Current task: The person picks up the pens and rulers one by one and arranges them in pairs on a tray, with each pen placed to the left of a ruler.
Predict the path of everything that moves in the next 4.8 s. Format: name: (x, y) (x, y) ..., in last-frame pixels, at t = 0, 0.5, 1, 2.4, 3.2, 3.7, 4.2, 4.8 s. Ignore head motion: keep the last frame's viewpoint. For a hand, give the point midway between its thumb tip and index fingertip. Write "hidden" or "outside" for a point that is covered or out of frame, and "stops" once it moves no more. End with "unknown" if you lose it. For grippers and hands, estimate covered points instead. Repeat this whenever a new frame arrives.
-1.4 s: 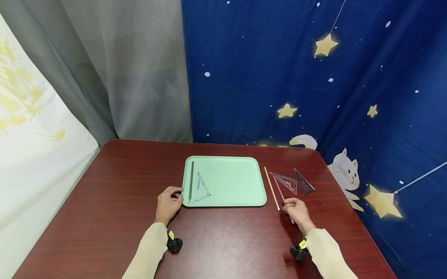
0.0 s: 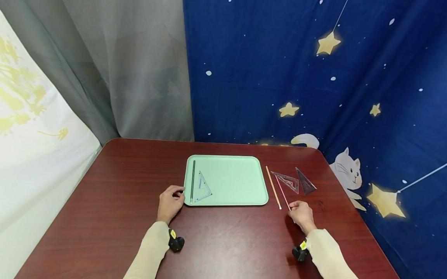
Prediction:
red pencil: (285, 198) (285, 199) (283, 200) (273, 194) (265, 192) (262, 191) (258, 191) (251, 190)
right hand: (288, 212) (287, 212) (283, 212) (271, 205) (263, 203) (260, 202) (255, 202) (249, 201)

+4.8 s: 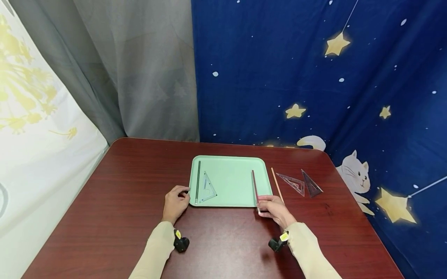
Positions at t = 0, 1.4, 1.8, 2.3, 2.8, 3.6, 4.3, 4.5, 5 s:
red pencil: (256, 191) (239, 186) (233, 183) (227, 181) (224, 181) stops
right hand: (254, 203) (236, 196) (229, 195) (223, 193) (220, 192) stops

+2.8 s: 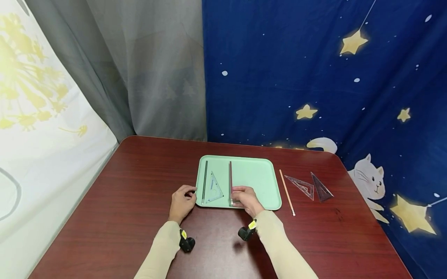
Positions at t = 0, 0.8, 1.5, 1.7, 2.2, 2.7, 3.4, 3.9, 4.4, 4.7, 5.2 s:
right hand: (226, 193) (224, 195) (224, 196) (224, 196) (224, 195) (224, 195) (224, 194) (235, 193) (245, 192) (251, 192) (259, 193)

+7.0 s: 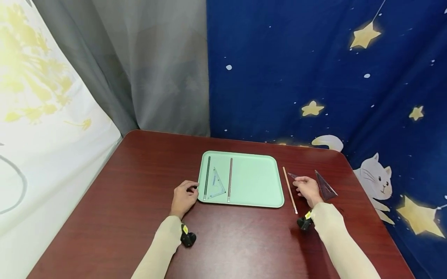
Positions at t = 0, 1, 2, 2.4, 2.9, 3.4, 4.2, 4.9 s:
clear triangle ruler: (294, 177) (301, 180) (302, 184) (304, 190) (305, 195) (301, 194) (290, 192) (274, 191)
right hand: (291, 182) (302, 184) (303, 188) (305, 191) (305, 193) (303, 194) (292, 193) (279, 193)

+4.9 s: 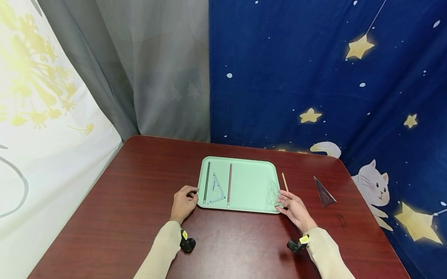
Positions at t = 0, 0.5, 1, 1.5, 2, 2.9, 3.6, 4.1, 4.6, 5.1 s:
clear triangle ruler: (273, 196) (269, 196) (262, 196) (253, 194) (247, 194) (242, 193) stops
right hand: (278, 198) (273, 197) (265, 198) (255, 195) (249, 194) (243, 194) (241, 196) (242, 196) (245, 197) (249, 197)

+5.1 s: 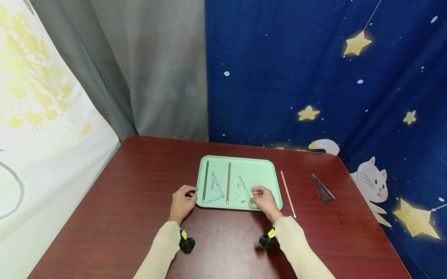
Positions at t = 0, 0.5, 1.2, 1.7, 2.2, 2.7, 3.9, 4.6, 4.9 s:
right hand: (248, 196) (256, 195) (268, 198) (277, 199) (285, 204) (288, 208) (288, 209) (286, 208) (283, 206)

